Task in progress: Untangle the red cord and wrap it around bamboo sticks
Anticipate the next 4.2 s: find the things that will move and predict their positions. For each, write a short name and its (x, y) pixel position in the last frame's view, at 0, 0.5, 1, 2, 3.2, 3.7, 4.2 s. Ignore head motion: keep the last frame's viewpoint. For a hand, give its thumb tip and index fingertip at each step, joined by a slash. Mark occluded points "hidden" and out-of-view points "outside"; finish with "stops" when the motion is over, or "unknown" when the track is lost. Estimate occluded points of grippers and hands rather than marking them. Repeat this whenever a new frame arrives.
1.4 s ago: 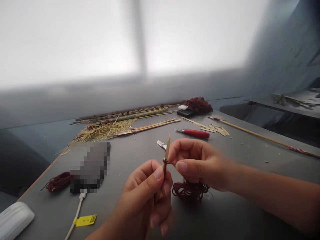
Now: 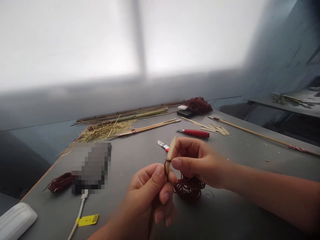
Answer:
pointed bamboo arrow stick: (167, 169) (168, 163) (163, 160) (169, 163) (167, 163) stops
tangled dark red cord: (189, 187) (188, 184) (187, 181) (187, 180) (189, 182) stops
left hand: (170, 165)/(175, 181) (173, 162)/(169, 181) (173, 164)/(168, 176) (178, 166)/(166, 177) (176, 166)/(166, 184) (174, 166)/(165, 184) (174, 166)/(165, 186)
right hand: (172, 164)/(174, 162) (170, 155)/(169, 155) (170, 154)/(172, 155) (169, 156)/(171, 158) (169, 159)/(166, 158) (187, 166)/(166, 157) (187, 168)/(165, 156)

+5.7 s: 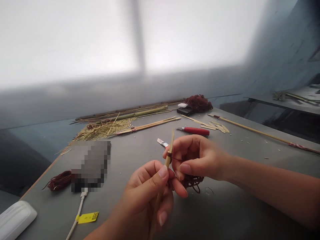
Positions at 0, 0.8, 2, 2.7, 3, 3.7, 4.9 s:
left hand: (176, 166)/(168, 186) (172, 166)/(173, 188) (170, 166)/(175, 187) (173, 164)/(174, 186) (173, 165)/(175, 188) (171, 161)/(176, 168) (178, 165)/(168, 172)
right hand: (181, 171)/(166, 158) (183, 174)/(167, 159) (184, 168)/(171, 158) (174, 160)/(174, 160) (172, 162)/(174, 162) (171, 159)/(170, 159) (167, 155)/(164, 158)

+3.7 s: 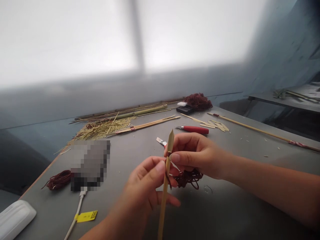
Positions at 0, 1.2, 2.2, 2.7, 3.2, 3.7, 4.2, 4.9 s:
pointed bamboo arrow stick: (167, 165) (164, 161) (163, 162) (168, 164) (162, 162) (167, 164) (162, 161) (170, 170)
left hand: (170, 160)/(174, 167) (176, 164)/(166, 172) (165, 163)/(174, 177) (154, 151)/(167, 163) (164, 159)/(165, 174) (165, 156)/(169, 181) (167, 158)/(171, 172) (169, 164)/(178, 191)

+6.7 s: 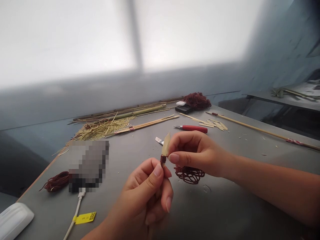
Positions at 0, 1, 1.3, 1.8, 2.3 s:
left hand: (168, 161)/(168, 178) (167, 161)/(172, 182) (168, 161)/(173, 184) (173, 166)/(167, 177) unknown
right hand: (168, 163)/(171, 158) (169, 162)/(163, 161) (169, 165)/(164, 165) (167, 161)/(167, 162) (166, 160)/(170, 158)

